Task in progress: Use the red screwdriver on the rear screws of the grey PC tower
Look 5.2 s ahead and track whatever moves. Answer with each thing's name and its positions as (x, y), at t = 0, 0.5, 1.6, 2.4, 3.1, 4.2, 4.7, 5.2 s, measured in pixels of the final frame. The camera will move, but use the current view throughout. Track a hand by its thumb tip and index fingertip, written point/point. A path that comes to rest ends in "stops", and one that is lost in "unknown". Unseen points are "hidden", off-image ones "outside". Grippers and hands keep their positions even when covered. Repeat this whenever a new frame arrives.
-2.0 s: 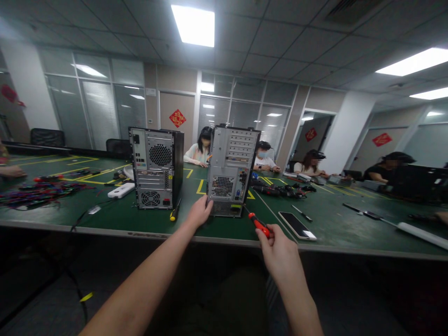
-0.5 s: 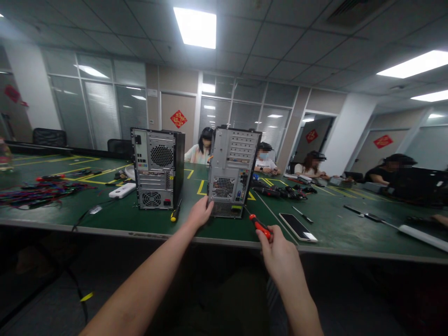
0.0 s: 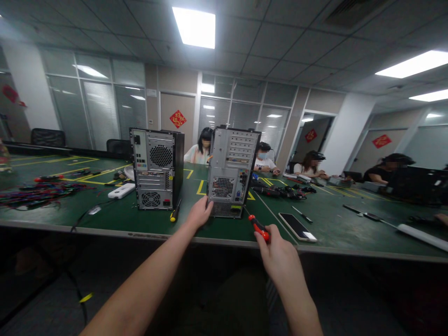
right hand: (259, 233)/(262, 234) (261, 235)/(262, 231) (261, 236)/(262, 231) (263, 236)/(261, 228) (262, 235)/(261, 228) (260, 230)/(262, 231) (258, 229)/(261, 230) (265, 233)/(260, 224)

